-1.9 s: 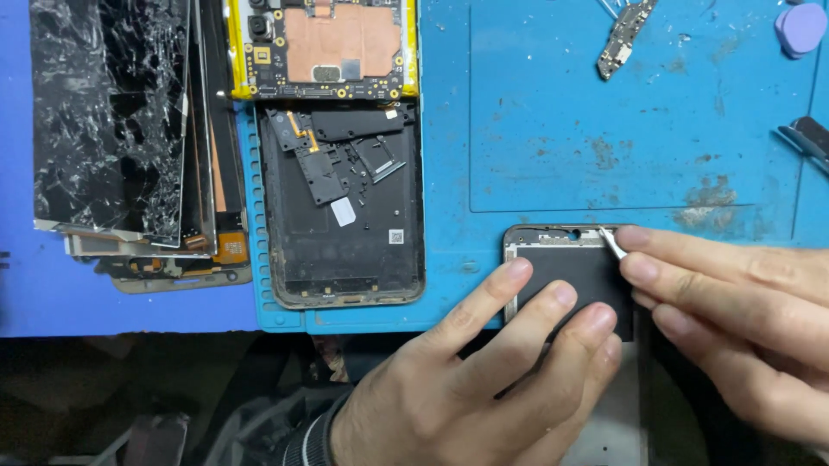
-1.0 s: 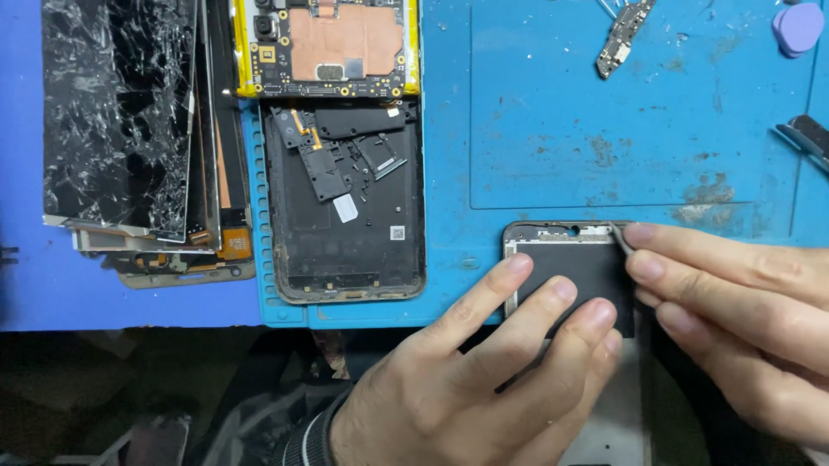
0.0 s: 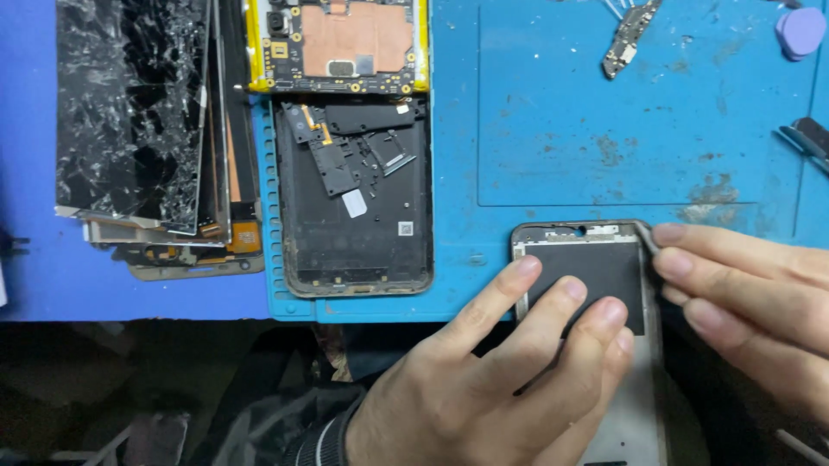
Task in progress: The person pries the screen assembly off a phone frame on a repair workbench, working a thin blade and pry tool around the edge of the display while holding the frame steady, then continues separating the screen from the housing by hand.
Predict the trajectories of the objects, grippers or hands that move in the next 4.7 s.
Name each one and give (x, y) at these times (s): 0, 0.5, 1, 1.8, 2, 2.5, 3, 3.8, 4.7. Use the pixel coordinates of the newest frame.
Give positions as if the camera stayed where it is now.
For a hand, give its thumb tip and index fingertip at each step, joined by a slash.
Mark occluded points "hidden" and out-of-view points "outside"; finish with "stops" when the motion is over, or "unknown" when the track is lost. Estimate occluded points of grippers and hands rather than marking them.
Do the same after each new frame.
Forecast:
metal scalpel: (652, 246) (657, 248) (643, 247) (635, 249) (639, 251) hidden hidden (634, 279) (649, 273)
left hand: (593, 345)/(623, 334) (589, 343)/(623, 335) (588, 347)/(623, 338) (593, 351)/(624, 336) (593, 356)/(626, 337) (586, 353)/(617, 345) (593, 342)/(618, 331) (585, 325)/(624, 315) (589, 352)/(621, 334)
right hand: (678, 343)/(679, 325) (691, 326)/(680, 297) (695, 322)/(675, 285) (675, 336)/(673, 324) (683, 332)/(673, 322) unknown

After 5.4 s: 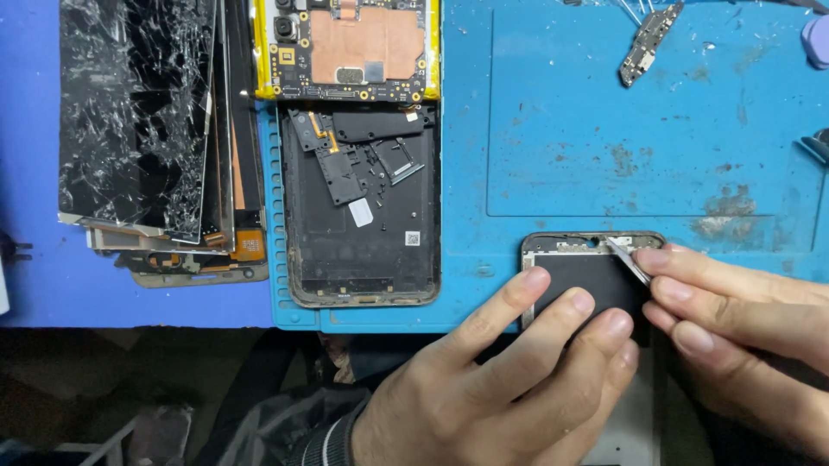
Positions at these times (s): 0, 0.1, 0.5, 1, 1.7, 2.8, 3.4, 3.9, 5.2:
right hand: (697, 341)/(667, 294) (703, 339)/(670, 293) (705, 335)/(669, 290) (683, 355)/(656, 301) (694, 348)/(656, 297) (677, 350)/(643, 300) (684, 351)/(655, 295) (697, 348)/(671, 299) (689, 350)/(681, 304)

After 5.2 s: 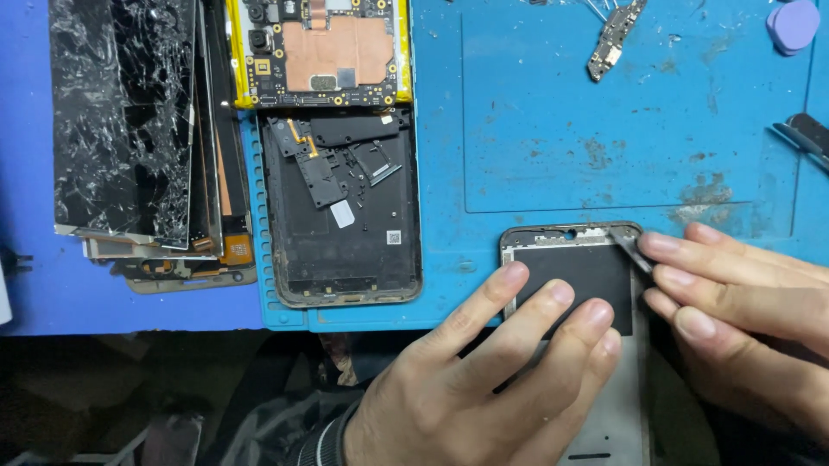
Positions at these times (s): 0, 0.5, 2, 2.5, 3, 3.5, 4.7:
phone frame with black and silver plate: (576, 356) (578, 353) (577, 359) (577, 362) (577, 358) (579, 363) (596, 380)
metal scalpel: (649, 269) (649, 264) (626, 272) (621, 268) (652, 265) outside (741, 147)
left hand: (577, 361)/(615, 340) (577, 355)/(616, 337) (575, 344)/(616, 327) (576, 341)/(618, 328) (580, 346)/(617, 332) (590, 363)/(617, 341) (599, 368)/(635, 334)
right hand: (681, 336)/(670, 291) (682, 333)/(675, 301) (643, 375)/(636, 333) (664, 339)/(645, 293) (684, 337)/(667, 286) (695, 288)/(714, 289) outside

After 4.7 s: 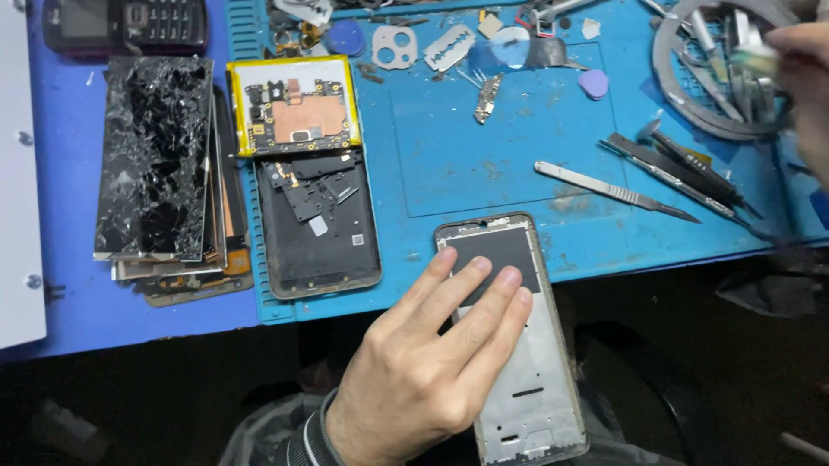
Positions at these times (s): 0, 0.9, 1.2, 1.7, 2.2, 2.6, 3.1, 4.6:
phone frame with black and silver plate: (508, 334) (498, 318) (497, 315) (499, 317) (504, 323) (505, 329) (500, 329) (529, 340)
cleaning toothbrush: (764, 61) (546, 215) (505, 219) (616, 208) (604, 261) (571, 267) (542, 219) (822, 115)
left hand: (510, 327)/(525, 294) (498, 324)/(510, 285) (499, 321)/(510, 282) (500, 324)/(514, 288) (506, 324)/(519, 290) (503, 328)/(518, 293) (501, 331)/(513, 295) (531, 352)/(564, 295)
right hand: (774, 74)/(767, 44) (557, 236)/(544, 221) (529, 235)/(516, 219) (547, 240)/(531, 226) (617, 277)/(621, 279) (598, 279)/(588, 273) (564, 232)/(554, 225) outside/(828, 123)

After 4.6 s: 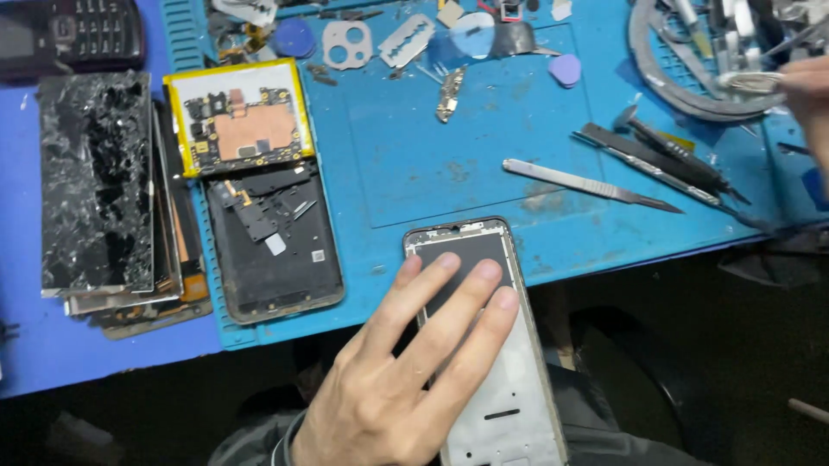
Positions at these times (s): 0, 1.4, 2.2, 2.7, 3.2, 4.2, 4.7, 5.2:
phone frame with black and silver plate: (482, 347) (461, 315) stops
metal scalpel: (591, 186) (607, 241) (546, 273) (570, 275) (526, 266) stops
left hand: (486, 358)/(512, 299) (454, 310)/(457, 317) (460, 310)/(454, 318) (449, 304)/(455, 314) (449, 312)/(446, 329) (447, 310)/(448, 325) (449, 309)/(448, 322) (451, 316)/(452, 322)
right hand: (794, 93)/(781, 90) (621, 231)/(593, 221) (583, 307)/(566, 277) (601, 296)/(584, 274) (547, 302)/(560, 317) (546, 302)/(558, 318) (544, 304)/(568, 327) (545, 311)/(563, 337)

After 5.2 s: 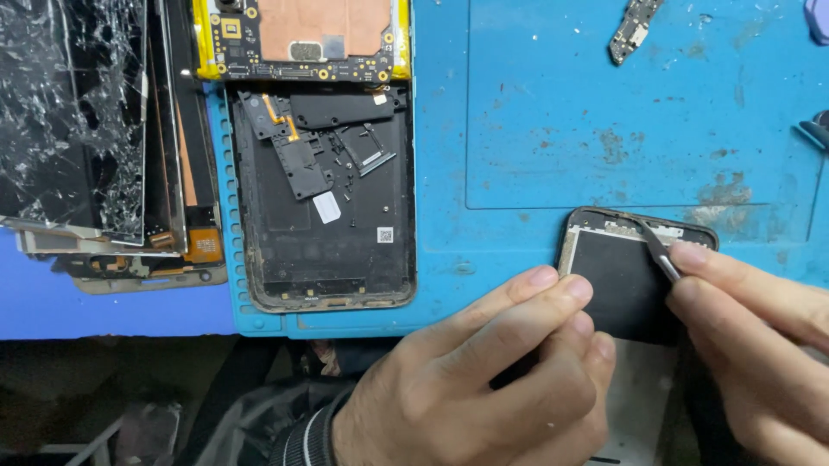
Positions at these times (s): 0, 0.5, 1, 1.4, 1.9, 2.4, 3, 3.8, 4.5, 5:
metal scalpel: (672, 273) (681, 274) (685, 284) (673, 289) (675, 278) (682, 278) (699, 278) (672, 275) (689, 278) (687, 279)
left hand: (599, 344)/(607, 360) (601, 350)/(613, 365) (605, 346)/(614, 368) (608, 349)/(615, 368) (602, 345)/(617, 364) (608, 348)/(619, 368) (608, 350)/(621, 375) (603, 357)/(617, 369) stops
right hand: (688, 341)/(700, 379) (697, 335)/(695, 361) (696, 343)/(725, 402) (680, 347)/(700, 388) (676, 336)/(706, 392) (690, 332)/(718, 401) (720, 352)/(705, 322) (691, 323)/(702, 368) (699, 326)/(702, 355) (697, 324)/(712, 381)

